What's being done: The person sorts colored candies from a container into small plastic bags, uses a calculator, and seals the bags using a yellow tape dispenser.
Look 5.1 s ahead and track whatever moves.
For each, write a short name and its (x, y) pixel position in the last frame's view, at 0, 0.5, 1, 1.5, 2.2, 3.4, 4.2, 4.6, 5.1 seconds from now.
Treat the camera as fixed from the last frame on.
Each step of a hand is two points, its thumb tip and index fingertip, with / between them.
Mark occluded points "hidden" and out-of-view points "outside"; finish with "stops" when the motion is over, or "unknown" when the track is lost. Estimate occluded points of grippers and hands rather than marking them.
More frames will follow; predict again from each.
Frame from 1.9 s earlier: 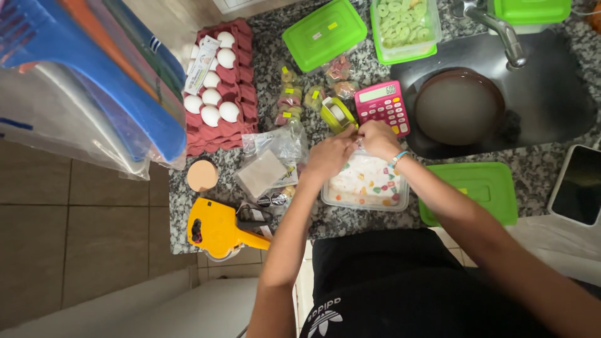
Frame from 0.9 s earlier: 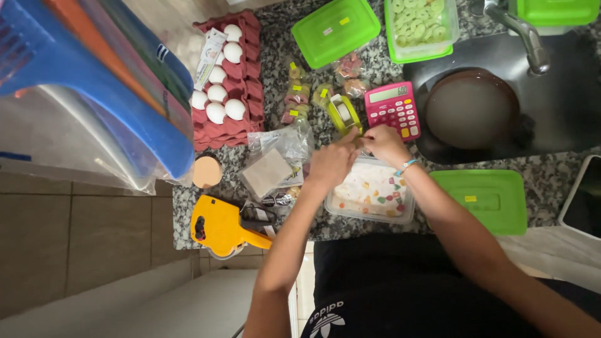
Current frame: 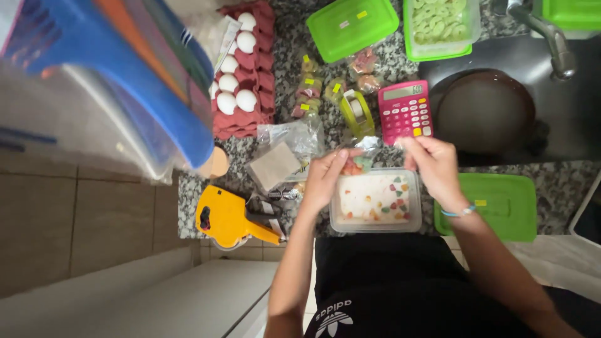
small clear bag of colored gummy candies: (358, 158) (364, 212) (328, 296) outside (328, 325) outside outside outside outside
piece of clear tape: (398, 143) (403, 154) (367, 223) (373, 271) (377, 253) hidden outside outside outside
left hand: (347, 153)/(365, 153) (346, 206)/(352, 198) (295, 283)/(305, 283) (318, 333)/(323, 328) (311, 330)/(312, 325) outside outside outside outside
right hand: (397, 145)/(400, 144) (379, 195)/(406, 153) (348, 263)/(370, 222) (345, 312)/(373, 269) (350, 299)/(380, 246) outside outside outside outside

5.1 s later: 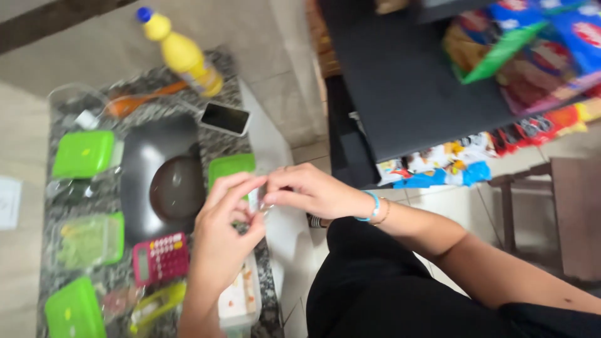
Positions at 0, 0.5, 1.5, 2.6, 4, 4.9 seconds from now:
small clear bag of colored gummy candies: (255, 199) (253, 206) (227, 232) (236, 217) (269, 222) outside
left hand: (255, 217)/(264, 181) (244, 229)/(250, 195) (216, 259)/(211, 222) (226, 244)/(215, 209) (242, 270)/(233, 230) outside
right hand: (268, 201)/(271, 206) (272, 184)/(285, 196) (244, 174)/(248, 188) (251, 182)/(255, 198) (256, 242)/(241, 209) (204, 224)/(199, 230)

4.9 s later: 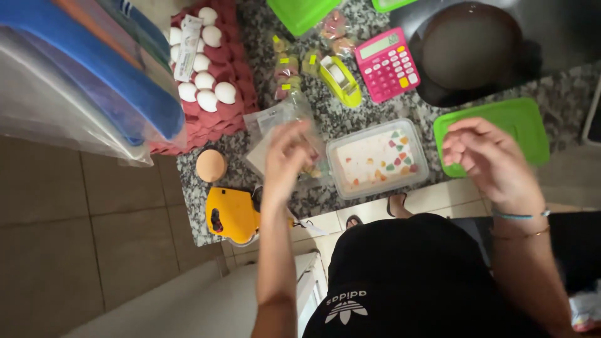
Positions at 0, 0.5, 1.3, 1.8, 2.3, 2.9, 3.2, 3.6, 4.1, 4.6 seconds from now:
small clear bag of colored gummy candies: (308, 155) (312, 43) stops
yellow price label gun: (235, 215) (235, 215) (235, 215) (217, 227) (232, 293) (210, 312) (209, 310) (205, 313) (214, 311) (229, 316)
left hand: (308, 155)/(313, 122) (280, 41)/(293, 40) (307, 203)/(307, 195) (273, 276)/(277, 264) (164, 299)/(228, 260) (194, 303)/(228, 234) (192, 300)/(222, 230) (188, 302)/(221, 228) (194, 300)/(230, 228) (202, 309)/(232, 238)
right hand: (462, 140)/(450, 132) (548, 76)/(535, 74) (406, 134)/(396, 128) (272, 240)/(246, 207) (325, 308)/(317, 292) (289, 255)/(286, 238) (284, 252)/(283, 237) (277, 250)/(278, 243) (288, 260)/(296, 239) (291, 264)/(294, 240)

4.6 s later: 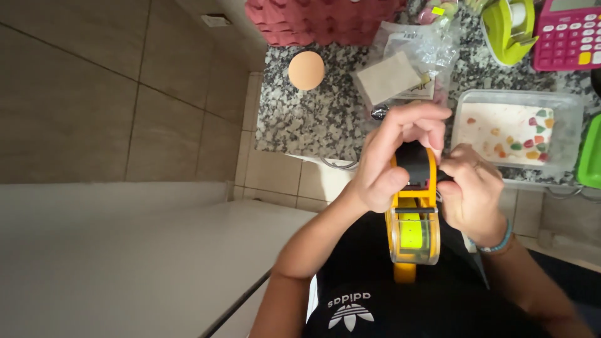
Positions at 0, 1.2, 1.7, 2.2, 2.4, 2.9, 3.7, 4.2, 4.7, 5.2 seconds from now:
small clear bag of colored gummy candies: outside outside outside outside outside outside (580, 11) outside outside outside
yellow price label gun: (414, 200) (335, 184) (315, 131) stops
neon yellow price sticker: hidden hidden (291, 144) (442, 121) (512, 103) hidden hidden outside outside outside
left hand: (401, 175)/(441, 114) (287, 187)/(284, 145) (283, 180)/(258, 148) (440, 141)/(426, 99) (521, 122)/(512, 68) (480, 103)/(447, 73) outside outside outside outside
right hand: (445, 186)/(436, 167) (374, 216)/(368, 184) (342, 163)/(342, 132) (453, 127)/(452, 118) (516, 104)/(523, 90) outside outside outside outside outside

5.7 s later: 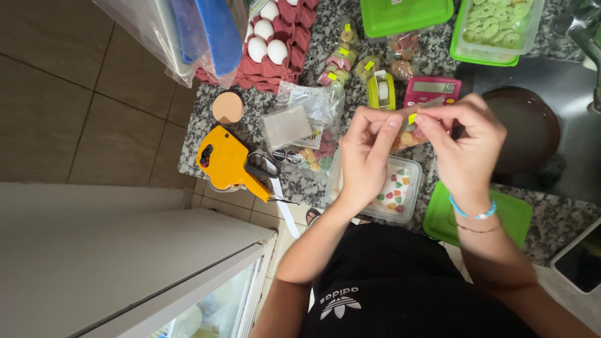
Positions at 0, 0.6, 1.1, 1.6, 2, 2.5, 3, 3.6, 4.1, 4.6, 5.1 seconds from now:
small clear bag of colored gummy candies: (411, 130) (409, 149) (364, 148) (359, 113) (355, 88) stops
neon yellow price sticker: (413, 118) (414, 133) (362, 139) (361, 106) (360, 82) stops
left hand: (396, 121)/(396, 125) (389, 133)/(390, 137) (331, 172)/(327, 162) (295, 188)/(295, 181) (294, 183)/(297, 182) (302, 181)/(307, 178) stops
right hand: (419, 111)/(424, 110) (416, 136)/(420, 117) (366, 135)/(366, 131) (352, 84)/(354, 78) (475, 91)/(468, 83) (446, 101)/(452, 99) (437, 113)/(446, 97) (419, 140)/(413, 128) (449, 130)/(442, 124) (444, 124)/(438, 119) (423, 134)/(417, 128)

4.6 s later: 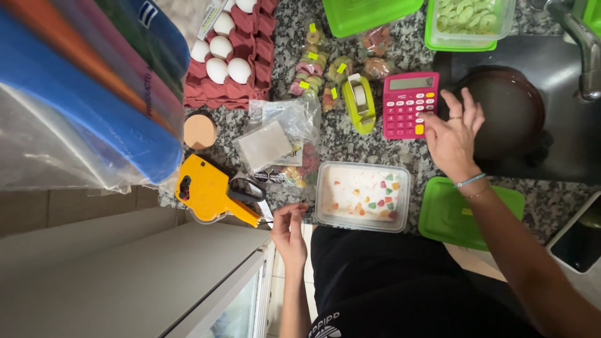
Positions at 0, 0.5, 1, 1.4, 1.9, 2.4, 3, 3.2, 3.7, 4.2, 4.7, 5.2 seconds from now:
yellow price label gun: (207, 188) (207, 188) (207, 188) (207, 188) (206, 185) (207, 275) (172, 322) (172, 321) (171, 317) (170, 305) (306, 283) (471, 283)
left hand: (295, 210)/(300, 205) (294, 210)/(299, 206) (295, 211)/(300, 206) (287, 215)/(292, 210) (219, 261)/(222, 254) (154, 251)/(174, 243) (73, 321)/(146, 292) (72, 322)/(147, 291) (81, 307)/(150, 285) outside/(114, 289) (170, 190)/(178, 176) (392, 38)/(355, 42)
right hand: (427, 125)/(420, 120) (407, 138)/(400, 133) (432, 139)/(424, 134) (402, 161)/(391, 156) (242, 226)/(231, 187) (254, 321)/(228, 259) (180, 312)/(183, 279) (179, 312)/(191, 275) (169, 308)/(197, 278) (217, 327)/(211, 299) (296, 263)/(299, 244) (422, 240)/(429, 233)

